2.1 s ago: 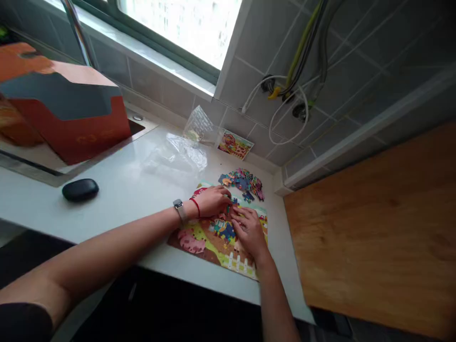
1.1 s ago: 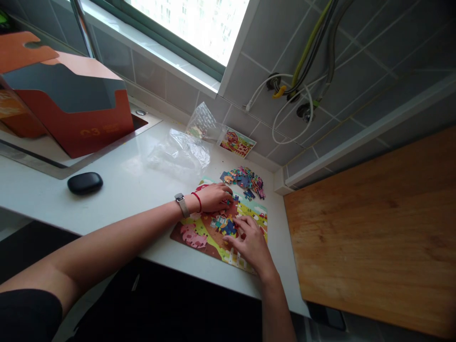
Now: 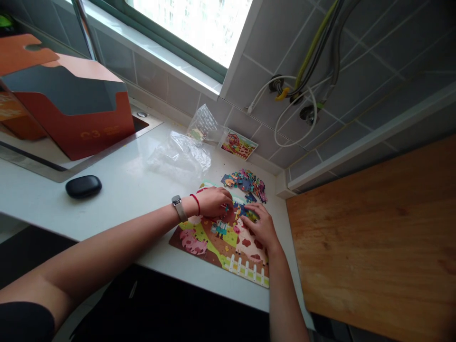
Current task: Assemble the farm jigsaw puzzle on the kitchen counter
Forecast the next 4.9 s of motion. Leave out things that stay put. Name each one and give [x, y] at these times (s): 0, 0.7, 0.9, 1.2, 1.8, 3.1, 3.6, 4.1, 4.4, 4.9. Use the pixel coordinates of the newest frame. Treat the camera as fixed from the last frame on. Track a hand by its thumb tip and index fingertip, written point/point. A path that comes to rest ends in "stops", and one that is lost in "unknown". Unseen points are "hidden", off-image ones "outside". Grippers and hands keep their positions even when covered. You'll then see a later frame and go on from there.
dark blue puzzle piece cluster: [242, 210] [244, 209] [244, 209] [251, 204] [270, 214] stops
blue and yellow puzzle section: hidden hidden hidden hidden [235, 208] [235, 208] [235, 208] [237, 218] [244, 217] [244, 217]
left hand: [225, 209]/[232, 210] [225, 209]/[232, 211] [225, 208]/[232, 211] [224, 210]/[228, 212] [228, 212]/[224, 211] [242, 182]/[252, 167] [231, 213]/[248, 204] [236, 237]/[253, 205] [236, 230]/[250, 207] [240, 230]/[247, 218]
right hand: [243, 214]/[243, 207] [243, 217]/[245, 203] [245, 216]/[246, 204] [251, 212]/[252, 204] [284, 208]/[282, 205] [274, 206]/[268, 208] [259, 209]/[253, 207] [240, 221]/[241, 213] [253, 212]/[248, 213] [244, 185]/[246, 172]

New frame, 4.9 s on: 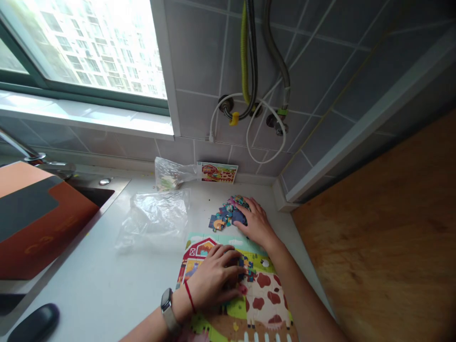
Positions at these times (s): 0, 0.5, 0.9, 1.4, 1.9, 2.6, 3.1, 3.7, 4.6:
left hand: [244, 296]/[249, 273] [246, 291]/[246, 272] [242, 284]/[246, 270] [238, 279]/[243, 271] [234, 269]/[238, 266] [236, 270]/[237, 271] [238, 284]/[239, 268] [236, 285]/[239, 271] [221, 276]/[227, 242]
right hand: [236, 221]/[234, 204] [224, 221]/[223, 206] [242, 210]/[242, 201] [263, 216]/[260, 213] [257, 225]/[253, 222] [262, 224]/[262, 216] [262, 222]/[272, 210] [263, 220]/[272, 211] [236, 254]/[234, 232]

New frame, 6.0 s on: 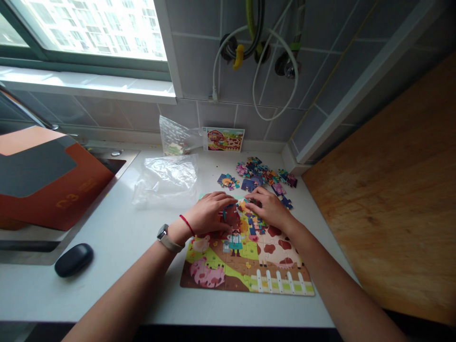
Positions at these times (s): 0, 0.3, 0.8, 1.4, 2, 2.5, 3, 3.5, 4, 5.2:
blue and yellow puzzle section: [256, 225] [257, 233] [253, 245] stops
orange and teal puzzle piece: [244, 206] [245, 213] [249, 218] [250, 220] [249, 221] [248, 221] [239, 235] [238, 238] [236, 235] hidden
left hand: [232, 231]/[238, 203] [233, 232]/[238, 204] [234, 230]/[239, 204] [231, 228]/[236, 214] [232, 227]/[235, 215] [231, 228]/[235, 214] [229, 211]/[235, 212] [232, 227]/[235, 211] [231, 212]/[236, 211] [229, 220]/[236, 214]
right hand: [246, 203]/[243, 199] [246, 213]/[248, 211] [247, 227]/[248, 213] [246, 226]/[244, 217] [243, 226]/[239, 217] [243, 230]/[240, 215] [232, 244]/[228, 230] [245, 253]/[245, 231] [240, 241]/[246, 228] [273, 204]/[266, 181]

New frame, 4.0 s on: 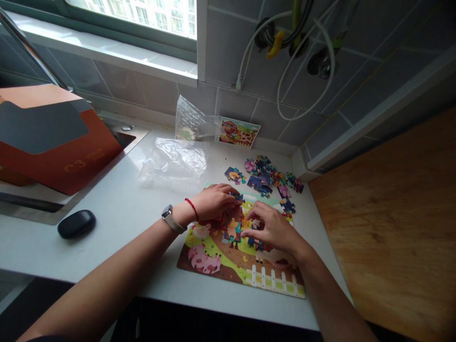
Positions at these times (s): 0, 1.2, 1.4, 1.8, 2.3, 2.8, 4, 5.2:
left hand: [235, 206]/[240, 206] [232, 213]/[240, 208] [232, 210]/[239, 209] [231, 208]/[237, 209] [235, 201]/[233, 204] [236, 204]/[236, 206] [262, 222]/[268, 195] [244, 217]/[256, 206]
right hand: [241, 235]/[248, 224] [283, 205]/[276, 181] [296, 190]/[280, 181] [298, 177]/[288, 174] [282, 189]/[276, 180] [279, 183]/[282, 170] [270, 255]/[258, 216] [265, 261]/[256, 237]

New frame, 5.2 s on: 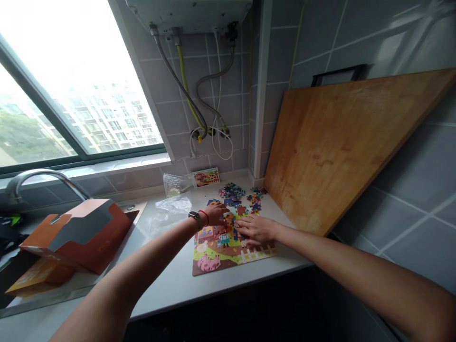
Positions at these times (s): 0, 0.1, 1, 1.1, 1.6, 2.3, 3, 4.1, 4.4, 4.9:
brown puzzle piece: [242, 210] [242, 210] [238, 212] [237, 212] [239, 210] [241, 211] [239, 209] [225, 218] [224, 215] [223, 219]
left hand: [226, 226]/[232, 216] [227, 225]/[232, 216] [218, 220]/[220, 220] [219, 221]/[221, 221] [220, 225]/[221, 224] [215, 219]/[217, 217] [221, 227]/[222, 223] [221, 232]/[219, 224] [216, 226]/[217, 222] [212, 220]/[216, 219]
right hand: [246, 244]/[237, 233] [241, 241]/[238, 233] [228, 219]/[230, 217] [229, 214]/[230, 212] [240, 196]/[242, 200] [241, 215]/[242, 208] [239, 206]/[240, 202] [226, 213]/[232, 218] [225, 213]/[231, 214] [223, 220]/[225, 215]

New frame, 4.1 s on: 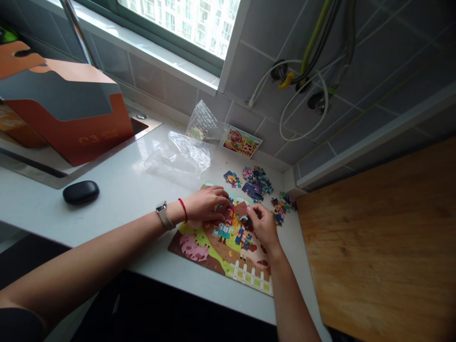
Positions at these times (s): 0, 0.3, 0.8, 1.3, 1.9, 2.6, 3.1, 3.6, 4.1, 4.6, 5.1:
brown puzzle piece: [242, 209] [243, 205] [238, 208] [238, 204] [238, 208] [265, 200] stops
blue puzzle piece with orange figure: [232, 179] [232, 179] [232, 179] [232, 179] [232, 179] [232, 179] [232, 179] [236, 182] [241, 185] [254, 198] [249, 199]
left hand: [226, 219]/[229, 209] [225, 209]/[228, 204] [224, 199]/[228, 200] [225, 203]/[228, 201] [222, 222]/[230, 210] [223, 224]/[229, 210] [226, 209]/[228, 202] [226, 204]/[231, 203] [231, 200]/[233, 200] [256, 200]/[248, 193] [252, 201]/[238, 196]
right hand: [247, 205]/[249, 214] [248, 205]/[250, 208] [240, 212]/[243, 205] [250, 205]/[251, 201] [240, 217]/[235, 211] [268, 202]/[269, 197] [254, 195]/[251, 192] [219, 180]/[225, 174] [233, 187]/[238, 180] [248, 204]/[255, 190] [264, 198]/[256, 201]

